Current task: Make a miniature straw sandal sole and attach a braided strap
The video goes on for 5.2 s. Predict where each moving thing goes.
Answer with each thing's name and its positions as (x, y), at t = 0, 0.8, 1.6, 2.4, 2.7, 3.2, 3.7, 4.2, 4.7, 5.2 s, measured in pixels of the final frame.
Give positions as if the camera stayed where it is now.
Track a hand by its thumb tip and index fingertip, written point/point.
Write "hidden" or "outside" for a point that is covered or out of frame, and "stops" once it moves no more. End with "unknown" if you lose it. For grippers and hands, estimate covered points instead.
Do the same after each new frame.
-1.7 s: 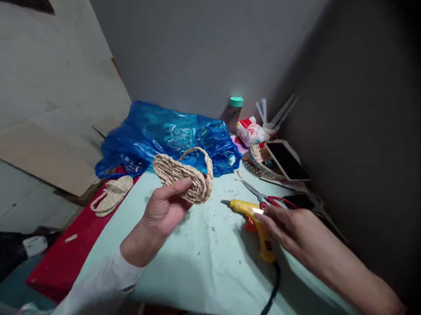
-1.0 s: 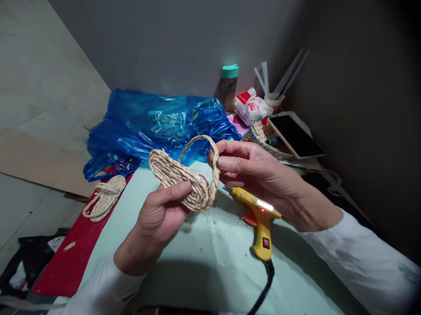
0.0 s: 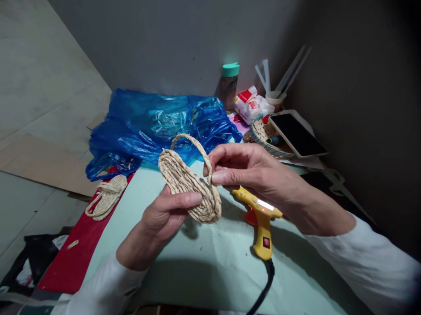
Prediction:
oval woven straw sole with loose braided tail: (189, 186) (190, 185) (188, 181) (176, 179) (178, 181) (180, 186) (179, 186) (181, 186) (185, 218) (206, 233)
left hand: (205, 190)/(206, 164) (205, 194)/(205, 167) (203, 188)/(198, 170) (201, 180)/(192, 168) (205, 183)/(200, 165) (207, 191)/(207, 182) (207, 191)/(210, 182) (205, 189)/(210, 185) (189, 188)/(198, 174) (209, 201)/(221, 193)
right hand: (211, 177)/(208, 173) (208, 182)/(205, 176) (203, 174)/(208, 167) (213, 197)/(204, 172) (212, 199)/(209, 167) (220, 201)/(209, 175) (224, 208)/(207, 176) (230, 200)/(204, 176) (222, 173)/(225, 183) (224, 182)/(221, 196)

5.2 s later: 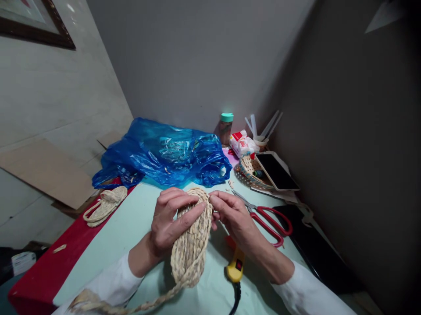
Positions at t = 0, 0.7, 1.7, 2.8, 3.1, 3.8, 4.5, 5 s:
oval woven straw sole with loose braided tail: (192, 236) (197, 227) (192, 213) hidden hidden (186, 210) (192, 190) (218, 170)
left hand: (198, 213)/(207, 204) (202, 199)/(203, 193) (193, 190)/(194, 184) unknown
right hand: (210, 196)/(208, 210) (205, 201)/(208, 208) (228, 184)/(223, 180) (216, 194)/(216, 196) (231, 187)/(231, 203) (263, 171)/(257, 171) (247, 183)/(245, 193) (269, 146)/(274, 169)

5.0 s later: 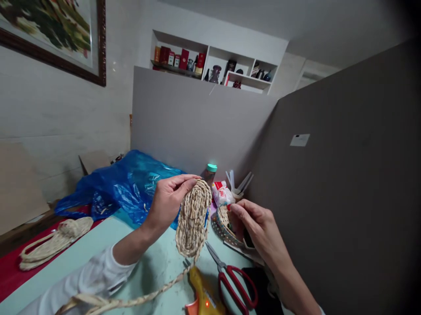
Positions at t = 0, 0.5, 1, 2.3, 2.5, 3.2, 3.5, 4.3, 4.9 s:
oval woven straw sole with loose braided tail: (193, 219) (201, 225) (208, 228) (206, 244) (206, 248) (208, 249) (203, 272) (180, 257) (173, 276)
left hand: (198, 179)/(200, 179) (210, 193)/(215, 192) (206, 187)/(208, 186) (203, 201)/(209, 206) (203, 192)/(203, 203) unknown
right hand: (233, 206)/(237, 225) (219, 211)/(214, 202) (221, 210)/(219, 195) (217, 227)/(209, 207) (218, 227)/(208, 209) (221, 221)/(209, 209) (208, 232)/(199, 217) (186, 278)/(187, 245) (186, 275)/(181, 256)

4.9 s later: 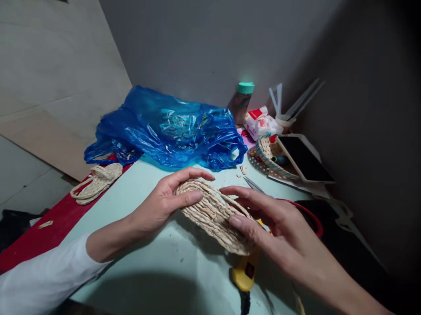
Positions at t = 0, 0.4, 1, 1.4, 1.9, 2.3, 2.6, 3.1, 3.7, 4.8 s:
oval woven straw sole with loose braided tail: (214, 215) (210, 220) (209, 229) (209, 231) (209, 217) (210, 215) (224, 195) (244, 182) (236, 169) (192, 177)
left hand: (206, 192)/(211, 180) (202, 194)/(204, 191) (206, 202)/(206, 201) (205, 202)/(205, 203) (204, 191)/(203, 189) (206, 190)/(206, 189) (185, 168)/(196, 162) (250, 207)/(257, 184) (236, 182)/(249, 163) (180, 182)/(203, 171)
right hand: (232, 215)/(220, 195) (233, 217)/(216, 203) (233, 216)/(214, 222) (226, 219)/(219, 234) (212, 239)/(214, 205) (217, 230)/(217, 205) (236, 217)/(240, 192) (247, 208)/(265, 180) (275, 196)/(251, 170) (282, 200)/(263, 196)

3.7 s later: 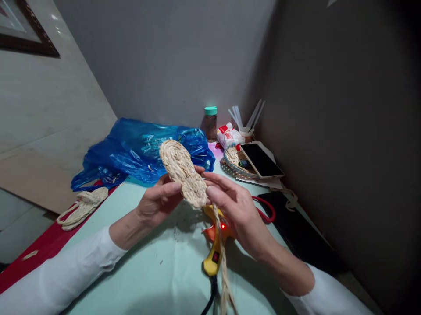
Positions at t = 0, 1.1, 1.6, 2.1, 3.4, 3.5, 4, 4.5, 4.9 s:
oval woven straw sole with loose braided tail: (184, 173) (158, 185) (163, 192) (151, 184) (157, 189) (161, 192) (174, 196) (171, 207) (175, 207)
left hand: (182, 182)/(195, 169) (151, 191)/(173, 181) (161, 200)/(177, 189) unknown
right hand: (205, 187)/(200, 173) (211, 189)/(203, 189) (191, 177)/(185, 186) (156, 207)/(155, 220) (184, 206)/(186, 190) (186, 203)/(187, 193) (194, 198)/(195, 198) (198, 193)/(190, 191) (210, 190)/(202, 193)

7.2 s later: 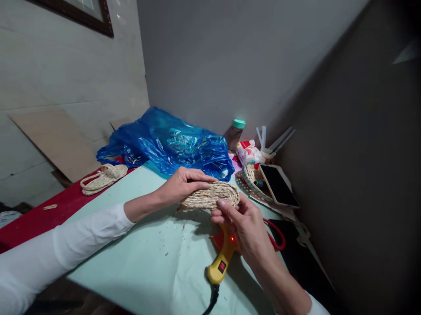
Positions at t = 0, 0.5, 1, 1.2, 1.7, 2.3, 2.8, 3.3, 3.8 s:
oval woven straw sole with loose braided tail: (210, 197) (227, 180) (211, 182) (207, 189) (204, 199) (203, 201) stops
left hand: (211, 183)/(219, 179) (222, 200)/(224, 206) (211, 186)/(207, 194) (205, 191)/(200, 200) (202, 200)/(192, 211) (204, 200)/(191, 212) stops
right hand: (218, 198)/(221, 195) (233, 191)/(238, 188) (219, 199)/(215, 196) (218, 203)/(215, 186) (211, 217)/(210, 221) (211, 217)/(206, 220) (214, 219)/(213, 230) (215, 219)/(212, 228) (216, 218)/(210, 226)

